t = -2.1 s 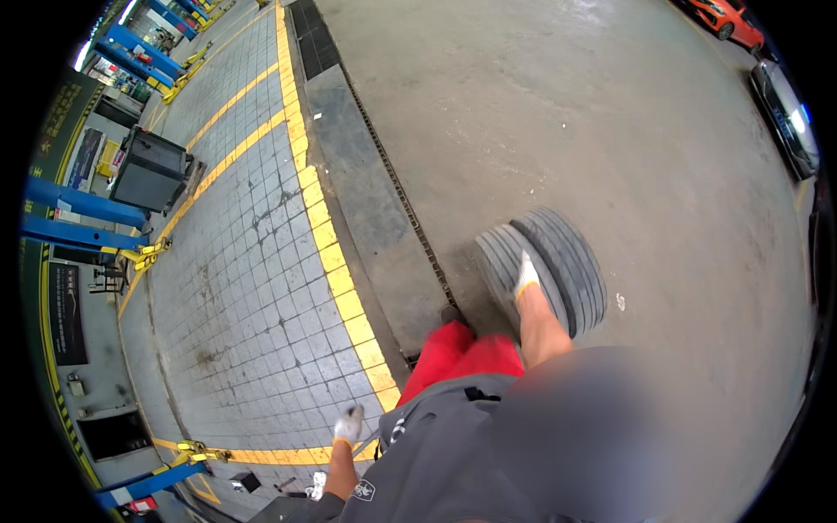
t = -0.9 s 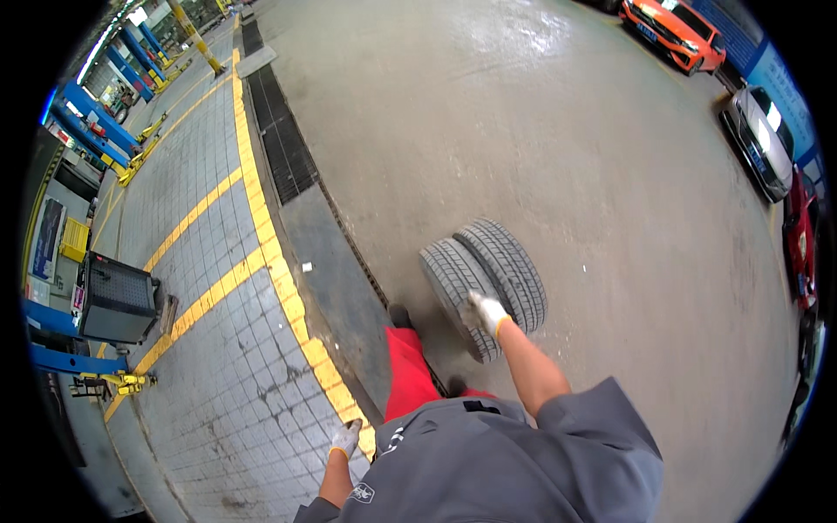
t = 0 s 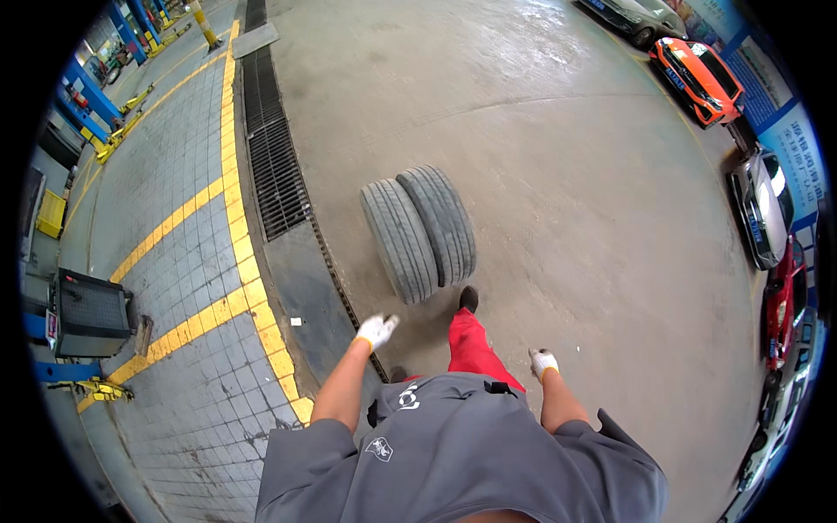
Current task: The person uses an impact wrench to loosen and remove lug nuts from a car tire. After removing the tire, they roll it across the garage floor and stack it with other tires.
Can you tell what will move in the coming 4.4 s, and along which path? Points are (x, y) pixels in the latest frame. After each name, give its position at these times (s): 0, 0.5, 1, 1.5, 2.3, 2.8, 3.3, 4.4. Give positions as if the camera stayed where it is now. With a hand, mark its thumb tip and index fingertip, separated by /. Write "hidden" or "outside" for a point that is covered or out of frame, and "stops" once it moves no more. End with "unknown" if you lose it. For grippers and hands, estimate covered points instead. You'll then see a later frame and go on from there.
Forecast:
worn grey car tire: (398, 242) (364, 171) (336, 129) (312, 99) (297, 52) (287, 42) (286, 15) (274, 2)
worn grey car tire: (441, 224) (401, 159) (368, 118) (341, 90) (319, 46) (308, 36) (303, 11) outside
left hand: (396, 319)/(386, 318) (387, 349)/(379, 355) (379, 220)/(371, 228) (367, 154)/(361, 168) (339, 121)/(335, 134) (315, 70)/(311, 83) (315, 79)/(314, 89) (288, 44)/(285, 50)
right hand: (530, 348)/(538, 350) (505, 225)/(507, 231) (495, 183)/(501, 192) (483, 154)/(489, 164) (407, 70)/(417, 76) (405, 62)/(411, 67) (339, 17)/(342, 23) (336, 8)/(339, 13)

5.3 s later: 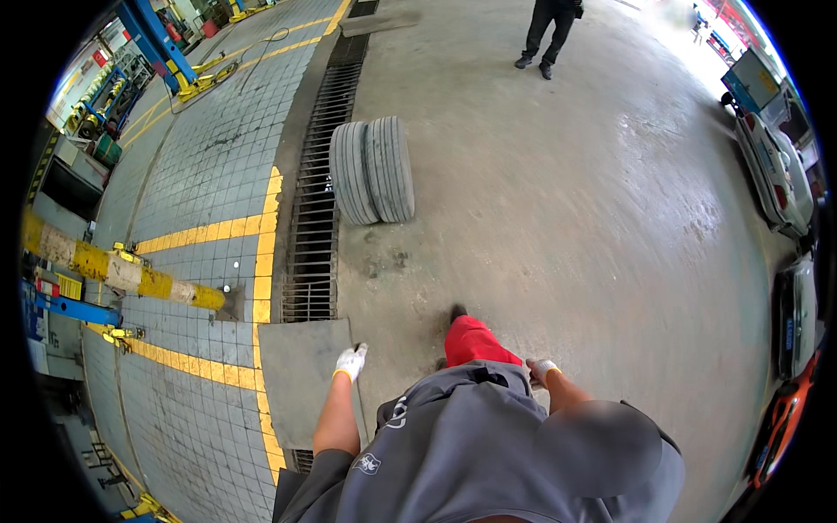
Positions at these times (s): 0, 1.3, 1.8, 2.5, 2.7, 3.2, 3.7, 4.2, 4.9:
worn grey car tire: (352, 173) (364, 82) (359, 51) (360, 40) (363, 35) (367, 26) (369, 16) (363, 22) (362, 8)
worn grey car tire: (390, 169) (392, 80) (384, 50) (383, 38) (385, 34) (388, 24) (390, 15) (386, 5) outside
left hand: (364, 346)/(359, 354) (321, 159)/(314, 175) (345, 127)/(339, 141) (349, 86)/(343, 98) (347, 51)/(344, 61) (352, 45)/(347, 56) (355, 24)/(350, 33) (357, 20)/(349, 28) (359, 4)/(347, 10)
right hand: (524, 360)/(526, 372) (483, 197)/(482, 208) (444, 106)/(447, 113) (447, 79)/(451, 87) (444, 69)/(446, 77) (420, 37)/(427, 44) (399, 21)/(408, 25) (383, 7)/(396, 8) outside

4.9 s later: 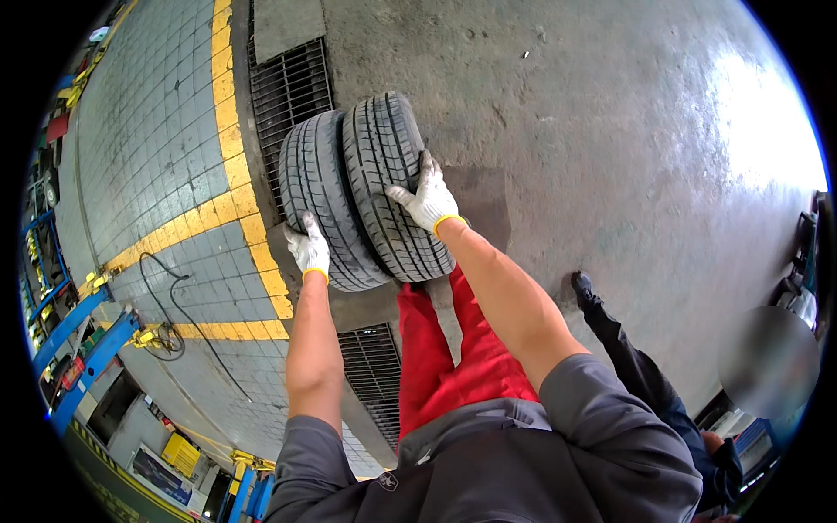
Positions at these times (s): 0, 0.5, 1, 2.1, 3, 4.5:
worn grey car tire: (322, 199) (331, 211) (339, 210) (342, 237) (334, 170) (215, 132)
worn grey car tire: (395, 184) (409, 182) (408, 186) (399, 210) (382, 122) (235, 66)
left hand: (307, 210)/(282, 226) (313, 209)/(293, 236) (317, 200)/(296, 228) (326, 237)/(309, 256) (333, 246)/(345, 244) (210, 138)/(208, 177)
right hand: (391, 190)/(432, 152) (391, 200)/(442, 170) (383, 205)/(437, 167) (394, 225)/(444, 188) (401, 161)/(450, 115) (204, 69)/(227, 28)

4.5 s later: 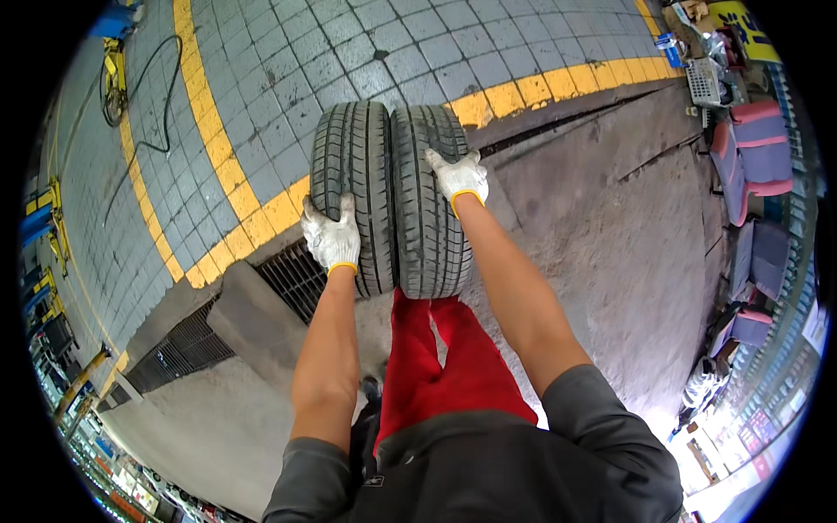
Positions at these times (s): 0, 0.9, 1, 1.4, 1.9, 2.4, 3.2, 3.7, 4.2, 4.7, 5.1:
worn grey car tire: (353, 196) (354, 122) (346, 117) (316, 76) (329, 12) outside outside stops
worn grey car tire: (432, 199) (432, 95) (424, 82) (394, 20) outside outside outside outside outside outside outside
left hand: (346, 200)/(301, 203) (302, 145)/(303, 164) (293, 118)/(295, 144) (288, 77)/(273, 103) (345, 23)/(305, 32) outside outside outside outside outside outside
right hand: (429, 157)/(481, 155) (439, 92)/(489, 96) (427, 53)/(477, 66) (418, 35)/(447, 31) outside outside outside stops

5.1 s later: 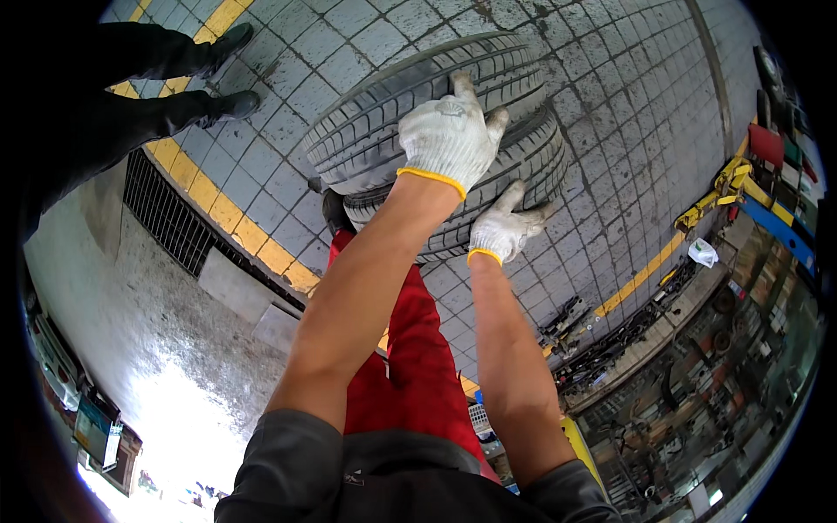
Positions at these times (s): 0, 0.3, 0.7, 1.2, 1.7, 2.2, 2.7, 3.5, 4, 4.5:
worn grey car tire: (418, 107) (418, 107) (418, 107) (433, 102) (428, 94) (487, 57) (515, 33) outside outside outside
worn grey car tire: (477, 187) (477, 184) (468, 177) (475, 175) (480, 168) (512, 127) (557, 101) (636, 49) (674, 31) (690, 35)
left hand: (500, 114)/(449, 84) (461, 102)/(443, 82) (444, 242)/(449, 210) (375, 87)/(347, 56) (391, 125)/(363, 63) (531, 23)/outside (493, 19)/(451, 2) outside outside outside
right hand: (521, 184)/(550, 210) (518, 187)/(549, 208) (517, 194)/(539, 206) (490, 182)/(529, 205) (498, 172)/(529, 192) (587, 100)/(584, 128) (539, 105)/(543, 141) (625, 56)/(622, 87) (680, 73)/(670, 91) (681, 65)/(674, 83)

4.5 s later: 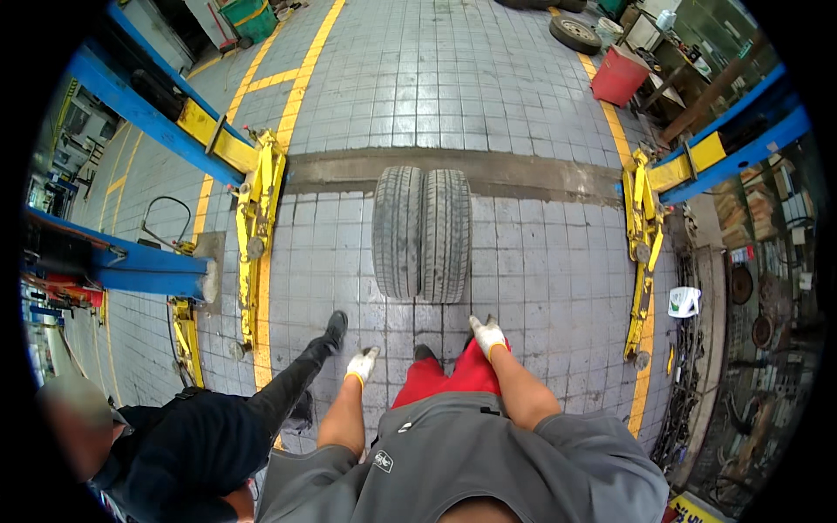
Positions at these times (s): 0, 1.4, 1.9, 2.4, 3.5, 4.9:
worn grey car tire: (398, 231) (408, 113) (406, 99) (408, 77) (411, 36) outside
worn grey car tire: (446, 235) (447, 110) (444, 93) (444, 75) (444, 28) outside
left hand: (377, 350)/(368, 351) (380, 140)/(373, 150) (388, 116)/(374, 128) (404, 78)/(384, 86) (398, 34)/(385, 43) outside
right hand: (471, 320)/(493, 318) (444, 142)/(472, 147) (435, 111)/(464, 118) (445, 88)/(474, 94) (459, 38)/(476, 50) outside/(462, 4)

